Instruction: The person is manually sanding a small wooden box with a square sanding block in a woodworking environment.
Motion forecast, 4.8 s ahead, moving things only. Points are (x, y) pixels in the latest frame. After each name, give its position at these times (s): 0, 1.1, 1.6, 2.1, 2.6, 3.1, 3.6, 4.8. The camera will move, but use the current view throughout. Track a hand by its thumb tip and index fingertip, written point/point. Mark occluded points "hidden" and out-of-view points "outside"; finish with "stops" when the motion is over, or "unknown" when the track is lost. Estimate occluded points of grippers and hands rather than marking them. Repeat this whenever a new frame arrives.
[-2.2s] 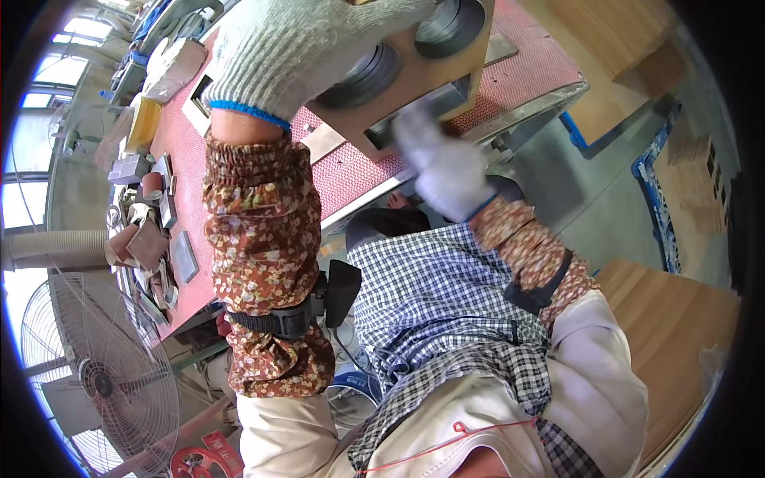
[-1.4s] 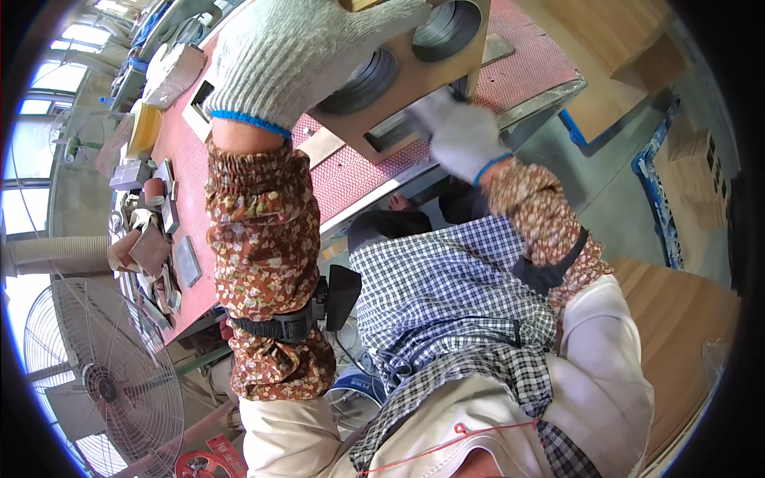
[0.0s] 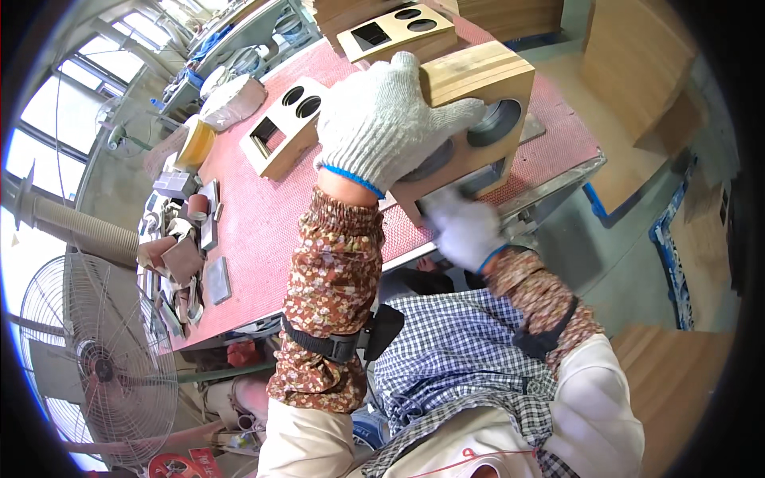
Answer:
gray square sanding block: (438, 210) (465, 180) (435, 207) (437, 204) (468, 183) (437, 204) (428, 206) (433, 214)
left hand: (479, 113)/(408, 86) (472, 111)/(412, 78) (468, 121)/(427, 85) (464, 106)/(413, 80) (465, 103)/(409, 80) (492, 104)/(419, 79) (464, 104)/(407, 75) (479, 99)/(409, 80)
right hand: (454, 217)/(441, 190) (464, 201)/(450, 169) (456, 223)/(440, 185) (459, 221)/(446, 179) (473, 200)/(462, 160) (456, 219)/(436, 180) (446, 216)/(432, 187) (454, 231)/(439, 190)

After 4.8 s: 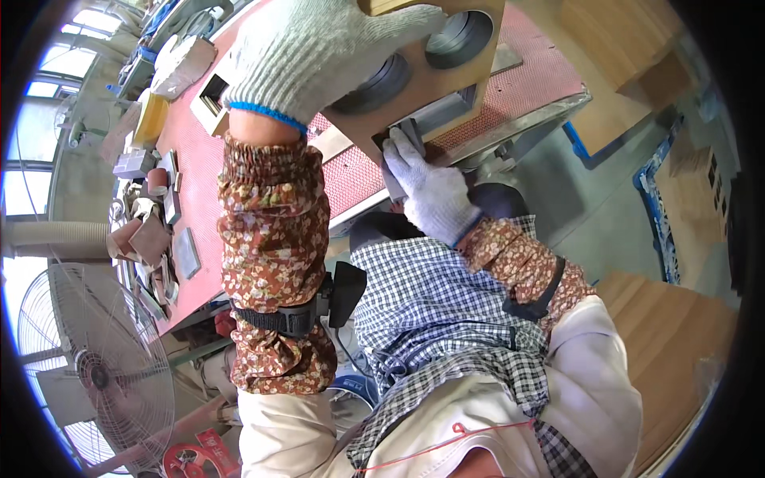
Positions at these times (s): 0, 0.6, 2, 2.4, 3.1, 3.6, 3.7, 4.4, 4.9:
wooden box of stacked panels with cutouts: (402, 63) (404, 67) (401, 64) (401, 65) (402, 64) (402, 66) (402, 65) (373, 65) (354, 71)
gray square sanding block: (400, 155) (408, 148) (399, 148) (409, 142) (407, 140) (401, 146) (423, 135) (563, 85) (511, 42)
left hand: (445, 15)/(356, 3) (455, 18)/(358, 11) (460, 22)/(365, 7) (471, 28)/(371, 11) (459, 20)/(371, 9) (464, 28)/(362, 3) (463, 25)/(361, 4) (442, 21)/(355, 10) (406, 38)/(327, 30)
right hand: (424, 173)/(405, 129) (436, 167)/(413, 126) (417, 168)/(392, 137) (420, 158)/(396, 129) (424, 148)/(407, 127) (428, 155)/(411, 125) (436, 147)/(418, 110) (546, 97)/(547, 84) (495, 34)/(481, 22)

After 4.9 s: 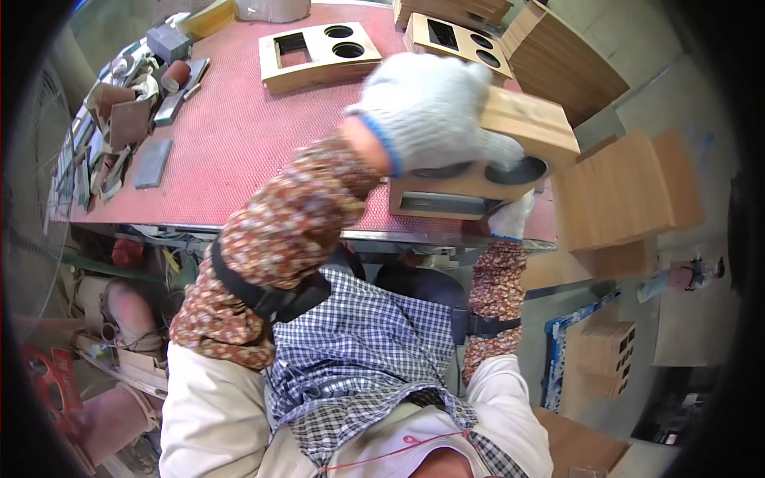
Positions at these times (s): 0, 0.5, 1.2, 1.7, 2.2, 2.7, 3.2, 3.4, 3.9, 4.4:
wooden box of stacked panels with cutouts: (478, 153) (433, 170) (434, 176) (436, 168) (429, 168) (431, 165) (441, 167) (460, 170) (443, 160) (446, 162)
gray square sanding block: (534, 185) (494, 101) (521, 192) (523, 188) (494, 218) (491, 217) (495, 217) (508, 226) (455, 208) (435, 197)
left hand: (512, 156)/(462, 102) (369, 188)/(358, 155) (340, 176)/(334, 154) (333, 167)/(332, 159) (331, 187)/(326, 170) (331, 188)/(319, 168) (359, 128)/(332, 82) (464, 149)/(439, 79) (491, 180)/(472, 128) (488, 179)/(468, 136)
right hand: (529, 174)/(524, 158) (487, 118)/(491, 119) (511, 189)/(502, 176) (512, 190)/(506, 180) (480, 216)/(490, 192) (475, 212)/(482, 194) (481, 213)/(488, 196) (494, 238)/(508, 222) (448, 227)/(472, 198) (429, 229)/(440, 195)

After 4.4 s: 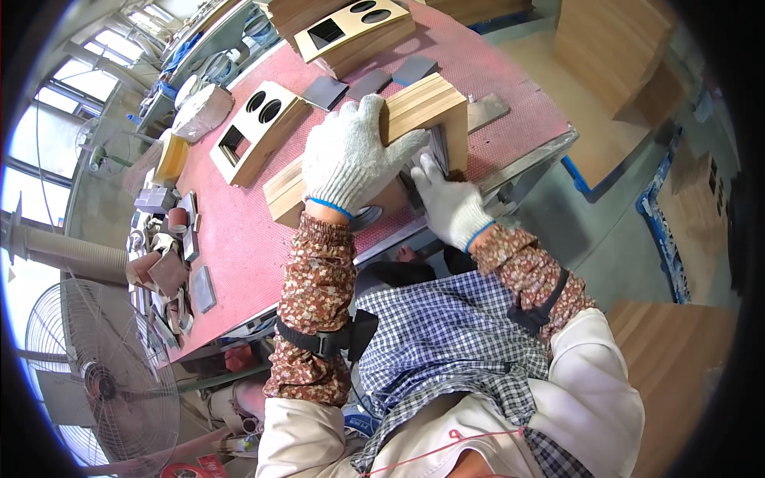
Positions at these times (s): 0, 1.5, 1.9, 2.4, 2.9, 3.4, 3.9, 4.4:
gray square sanding block: (418, 174) (403, 189) (409, 195) (404, 191) (413, 173) (424, 185) (413, 187) (406, 183)
right hand: (432, 207)/(422, 169) (408, 205)/(401, 172) (409, 208)/(402, 177) (415, 210)/(403, 172) (437, 194)/(420, 160) (442, 204)/(424, 167) (427, 205)/(417, 165) (409, 193)/(400, 161)

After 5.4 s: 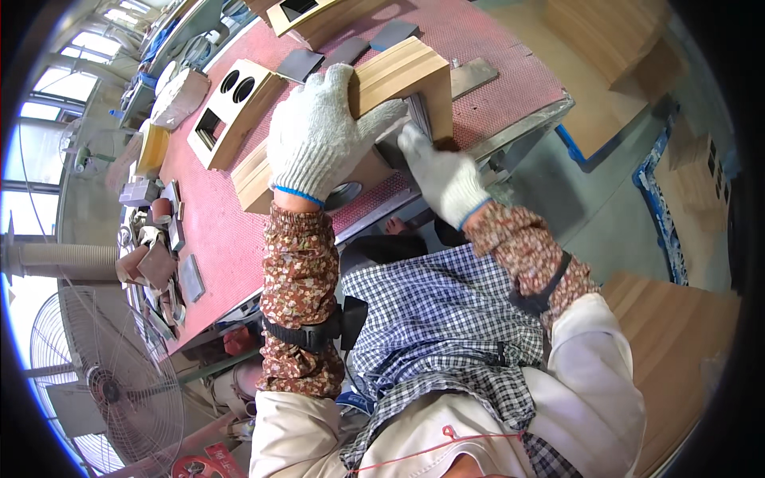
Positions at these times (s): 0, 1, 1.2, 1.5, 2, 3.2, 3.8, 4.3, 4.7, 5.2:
gray square sanding block: (397, 148) (409, 160) (416, 137) (413, 132) (411, 134) (404, 151) (391, 156) (391, 152) (397, 151) (399, 154)
right hand: (425, 171)/(405, 140) (407, 186)/(430, 154) (413, 168)/(418, 146) (426, 169)/(410, 134) (416, 166)/(416, 125) (410, 181)/(405, 145) (394, 171)/(377, 140) (397, 174)/(381, 146) (414, 175)/(406, 142) (401, 189)/(393, 152)

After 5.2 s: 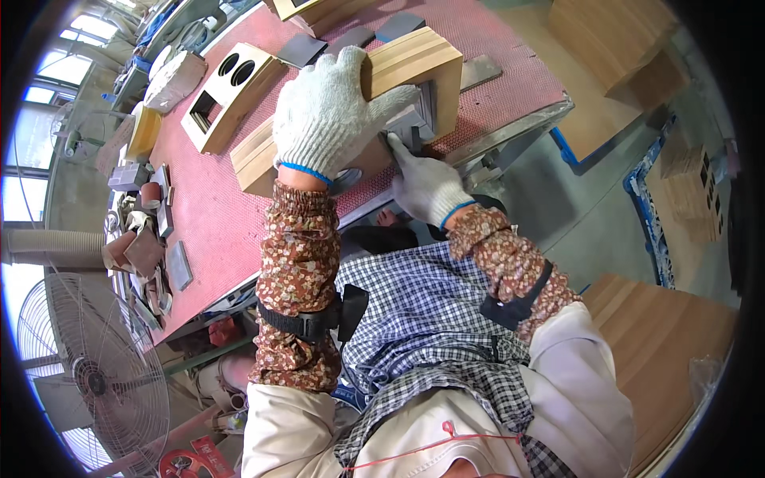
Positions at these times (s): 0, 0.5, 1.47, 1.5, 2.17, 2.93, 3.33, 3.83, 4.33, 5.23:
gray square sanding block: (402, 143) (424, 130) (405, 152) (406, 149) (423, 138) (430, 145) (412, 141) (396, 146) (391, 138) (383, 145)
right hand: (402, 178)/(395, 141) (425, 163)/(425, 122) (410, 172)/(404, 139) (413, 170)/(405, 139) (417, 166)/(418, 127) (423, 174)/(432, 130) (405, 161)/(406, 125) (401, 156)/(395, 124) (397, 171)/(375, 145) (404, 168)/(390, 138)

